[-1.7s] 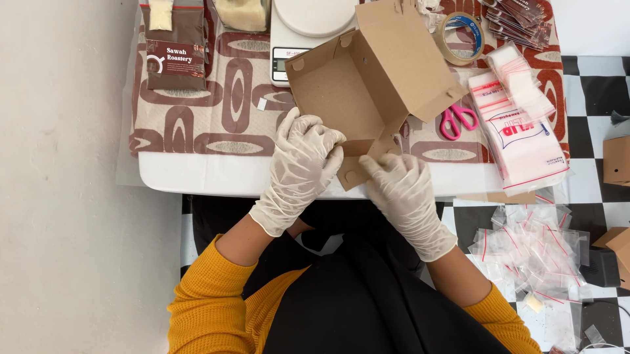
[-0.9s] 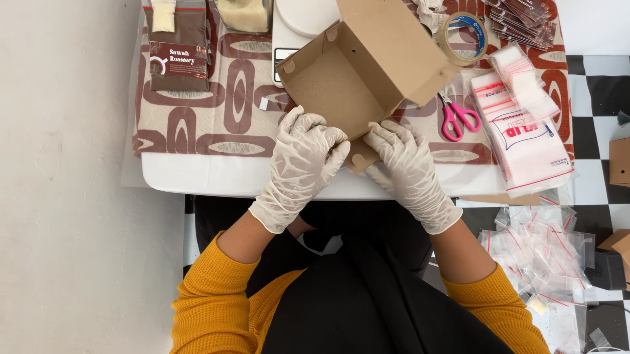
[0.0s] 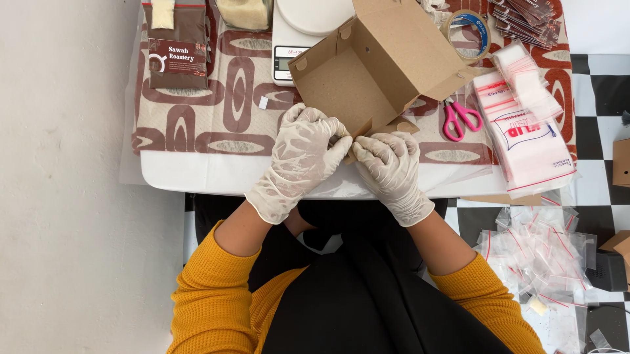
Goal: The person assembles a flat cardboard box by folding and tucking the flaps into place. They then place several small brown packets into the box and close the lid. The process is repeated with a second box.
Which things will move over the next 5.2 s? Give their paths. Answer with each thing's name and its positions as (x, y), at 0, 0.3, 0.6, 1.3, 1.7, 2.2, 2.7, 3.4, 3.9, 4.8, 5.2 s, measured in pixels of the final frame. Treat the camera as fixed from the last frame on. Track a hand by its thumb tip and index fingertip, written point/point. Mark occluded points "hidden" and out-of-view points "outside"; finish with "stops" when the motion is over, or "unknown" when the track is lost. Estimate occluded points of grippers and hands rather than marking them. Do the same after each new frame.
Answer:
brown cardboard box: (376, 71) (377, 69) (383, 67) (385, 76) (383, 76) (385, 67) (376, 79) (370, 82) (362, 91) (363, 102) (360, 102)
left hand: (352, 139)/(346, 140) (349, 137)/(343, 141) (348, 136)/(343, 139) (352, 155)/(351, 141) (349, 158)/(345, 139) (416, 127)/(407, 115) (394, 128)/(386, 127) (381, 126)/(373, 131) (385, 134)/(378, 136) (377, 164)/(368, 156) (376, 157)/(360, 137)
right hand: (356, 154)/(352, 147) (355, 154)/(351, 147) (358, 153)/(354, 150) (360, 141)/(367, 119) (397, 133)/(398, 118) (404, 142)/(405, 131) (392, 140)/(392, 135) (381, 142)/(383, 143) (388, 142)/(383, 145) (393, 153)/(385, 140) (399, 165)/(387, 146)

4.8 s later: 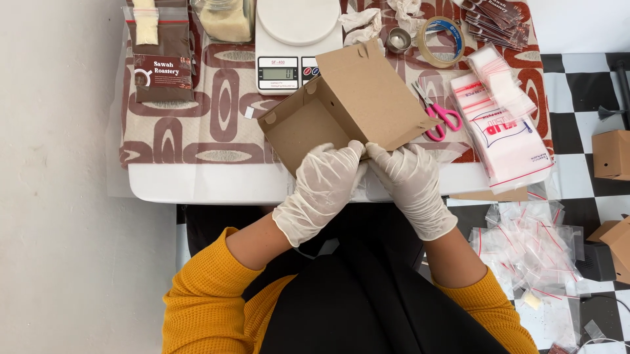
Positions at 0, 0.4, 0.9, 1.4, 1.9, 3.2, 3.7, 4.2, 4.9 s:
brown cardboard box: (346, 110) (344, 110) (347, 117) (302, 138) (306, 142) (284, 135) stops
left hand: (364, 169)/(354, 161) (361, 162)/(345, 143) (311, 114)/(284, 75) (368, 171)/(358, 126) (361, 172)/(357, 171) (376, 160)/(362, 151) (369, 151)/(362, 147) (368, 152)/(362, 151) (363, 178)/(355, 163)
right hand: (378, 157)/(369, 145) (385, 169)/(372, 151) (378, 152)/(381, 133) (336, 220)/(341, 199) (398, 154)/(393, 146) (372, 183)/(379, 165) (373, 159)/(370, 158) (370, 160)/(369, 167) (369, 170)/(370, 145)

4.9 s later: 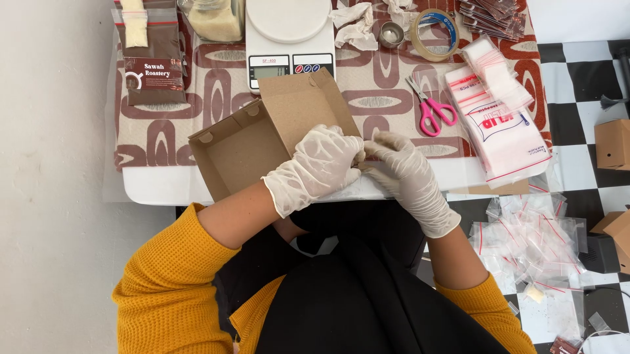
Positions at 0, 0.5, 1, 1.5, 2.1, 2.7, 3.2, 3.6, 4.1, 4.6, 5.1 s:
brown cardboard box: (278, 134) (276, 136) (286, 149) (340, 118) (366, 133) (376, 114) stops
left hand: (357, 176)/(349, 161) (358, 169)/(348, 159) (292, 104)/(278, 89) (290, 157)/(283, 128) (315, 274)/(328, 259) (316, 181)/(311, 178) (312, 179)/(311, 176) (319, 177)/(316, 177) (319, 177)/(317, 175) stops
right hand: (363, 168)/(363, 142) (361, 163)/(357, 155) (368, 171)/(353, 157) (400, 67)/(393, 60) (325, 114)/(308, 98) (337, 194)/(330, 186) (331, 186)/(322, 183) (330, 184)/(323, 184) (335, 186)/(326, 184) stops

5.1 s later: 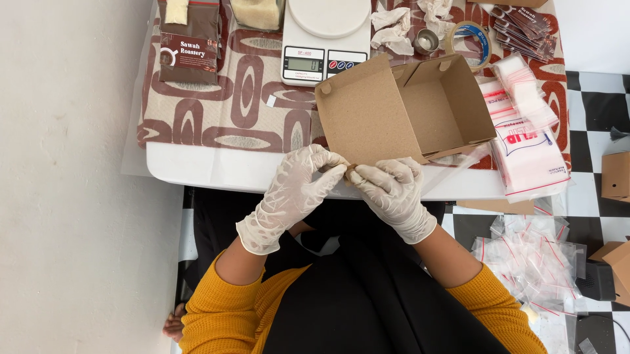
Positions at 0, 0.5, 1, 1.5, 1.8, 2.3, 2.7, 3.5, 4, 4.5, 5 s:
brown cardboard box: (405, 112) (403, 102) (401, 102) (366, 122) (357, 128) (358, 100) (340, 98) stops
stack of brown coffee packets: (189, 40) (189, 40) (189, 40) (189, 40) (189, 40) (189, 40) (189, 40) (189, 40) (194, 33) (193, 31) (316, 92)
left hand: (348, 172)/(350, 166) (352, 173)/(345, 165) (341, 168)/(343, 166) (284, 65)/(293, 66) (301, 46)/(312, 29) (315, 2)/outside (325, 181)/(276, 97) (142, 56)/(129, 31) outside outside/(150, 11) (286, 85)/(293, 73)
right hand: (361, 183)/(352, 176) (355, 164)/(353, 162) (358, 172)/(358, 152) (436, 116)/(425, 106) (414, 70)/(412, 48) (410, 47)/(410, 2) (401, 163)/(422, 92) (259, 86)/(251, 51) (213, 0)/(236, 16) (207, 36)/outside (354, 80)/(340, 46)

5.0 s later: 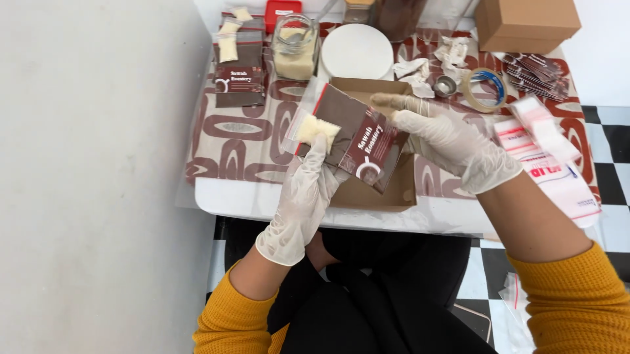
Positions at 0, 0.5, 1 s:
stack of brown coffee packets: (349, 137) (371, 161) (357, 185)
left hand: (326, 132)/(330, 121) (336, 167)/(322, 138) (362, 179)/(347, 121)
right hand: (385, 127)/(371, 99) (395, 159)/(390, 131) (389, 156)/(382, 158)

